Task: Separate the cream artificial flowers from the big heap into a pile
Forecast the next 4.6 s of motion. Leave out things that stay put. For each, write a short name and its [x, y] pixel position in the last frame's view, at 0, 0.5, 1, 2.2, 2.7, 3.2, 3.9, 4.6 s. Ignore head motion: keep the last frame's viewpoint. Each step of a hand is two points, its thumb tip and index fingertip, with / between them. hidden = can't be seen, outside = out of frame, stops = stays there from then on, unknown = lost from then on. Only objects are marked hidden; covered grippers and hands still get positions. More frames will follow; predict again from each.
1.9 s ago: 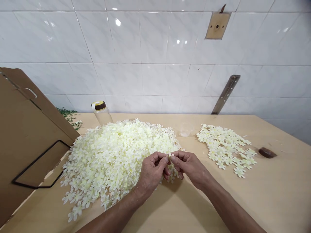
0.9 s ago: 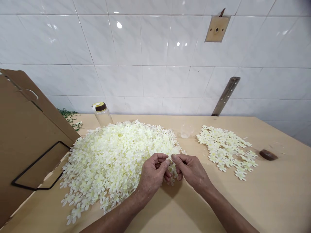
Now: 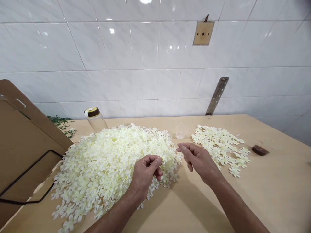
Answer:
left hand: [163, 158]/[162, 163] [165, 160]/[164, 168] [168, 164]/[166, 165] [164, 163]/[164, 165] [167, 163]/[168, 168] [167, 163]/[164, 164] [165, 163]/[165, 164] [166, 162]/[167, 167]
right hand: [180, 148]/[176, 147] [168, 161]/[169, 169] [168, 158]/[174, 172] [167, 160]/[166, 166] [169, 158]/[175, 171] [173, 153]/[175, 165] [167, 162]/[165, 168] [169, 158]/[178, 172]

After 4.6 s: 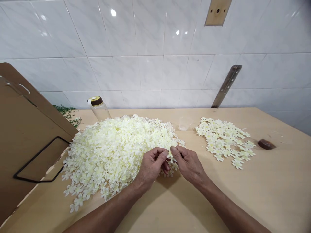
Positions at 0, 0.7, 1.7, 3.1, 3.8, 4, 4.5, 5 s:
small stack of cream artificial flowers: [170, 155] [164, 154] [169, 157] [167, 153] [166, 150] [167, 149] [168, 152] [175, 153]
left hand: [170, 151]/[170, 156] [165, 147]/[162, 151] [164, 159]/[170, 153] [163, 145]/[161, 151] [163, 145]/[161, 150] [163, 145]/[161, 151] [166, 148]/[165, 153] [162, 147]/[163, 148]
right hand: [172, 148]/[181, 162] [166, 154]/[169, 163] [173, 151]/[178, 163] [172, 154]/[175, 163] [177, 147]/[178, 160] [174, 149]/[176, 159] [172, 151]/[166, 151] [175, 147]/[179, 158]

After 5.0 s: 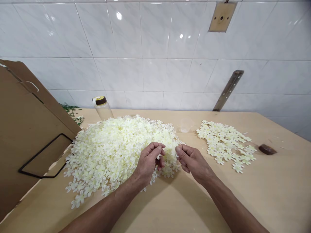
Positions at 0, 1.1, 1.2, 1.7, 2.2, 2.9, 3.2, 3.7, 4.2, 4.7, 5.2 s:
small stack of cream artificial flowers: [176, 154] [167, 155] [169, 155] [169, 153] [170, 156] [170, 153] [171, 154] [170, 156] [168, 151] [167, 148] [167, 148]
left hand: [164, 147]/[164, 148] [173, 158]/[173, 151] [172, 157]/[170, 150] [170, 153]/[167, 156] [170, 152]/[171, 156] [169, 150]/[167, 154] [170, 150]/[168, 155] [169, 151]/[168, 158] [164, 145]/[163, 152] stops
right hand: [177, 148]/[180, 159] [170, 157]/[169, 166] [170, 156]/[171, 164] [171, 154]/[172, 162] [170, 155]/[176, 166] [170, 156]/[168, 162] [171, 154]/[174, 164] [171, 153]/[175, 166] [174, 151]/[177, 161] [179, 147]/[181, 157] [179, 145]/[181, 156]

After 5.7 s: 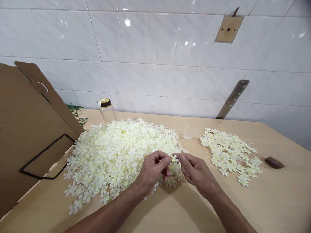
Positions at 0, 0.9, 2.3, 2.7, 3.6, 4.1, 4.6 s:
small stack of cream artificial flowers: [174, 160] [175, 166] [174, 162] [174, 166] stops
left hand: [173, 157]/[171, 162] [175, 160]/[175, 167] [174, 159]/[170, 164] [175, 160]/[175, 166] stops
right hand: [179, 156]/[172, 158] [176, 160]/[180, 174] [176, 161]/[175, 169] [176, 162]/[178, 173] [176, 161]/[181, 173] [178, 160]/[182, 173] [179, 161]/[183, 173]

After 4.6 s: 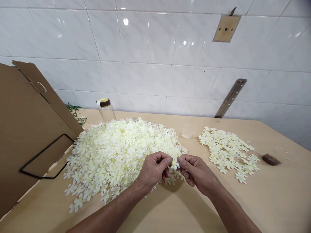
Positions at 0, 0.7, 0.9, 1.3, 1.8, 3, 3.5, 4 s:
left hand: [174, 158]/[172, 164] [177, 161]/[175, 161] [174, 158]/[172, 161] [168, 152]/[166, 152] [174, 162]/[172, 158] [176, 160]/[173, 167] [173, 157]/[172, 163] [167, 150]/[165, 158]

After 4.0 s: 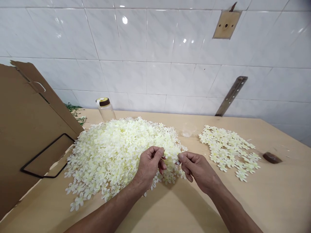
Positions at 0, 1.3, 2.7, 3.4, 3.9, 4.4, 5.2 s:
small stack of cream artificial flowers: [177, 160] [174, 163] [176, 160] [176, 160] [175, 158] [173, 154] [176, 159]
left hand: [166, 149]/[164, 156] [172, 153]/[173, 164] [178, 166]/[174, 159] [169, 156]/[170, 157] [164, 149]/[163, 154] [164, 150]/[164, 153] [169, 159]/[173, 158]
right hand: [179, 155]/[181, 167] [176, 157]/[181, 170] [177, 154]/[182, 167] [179, 156]/[182, 169] [179, 153]/[181, 164] [179, 150]/[178, 147] [179, 155]/[179, 164]

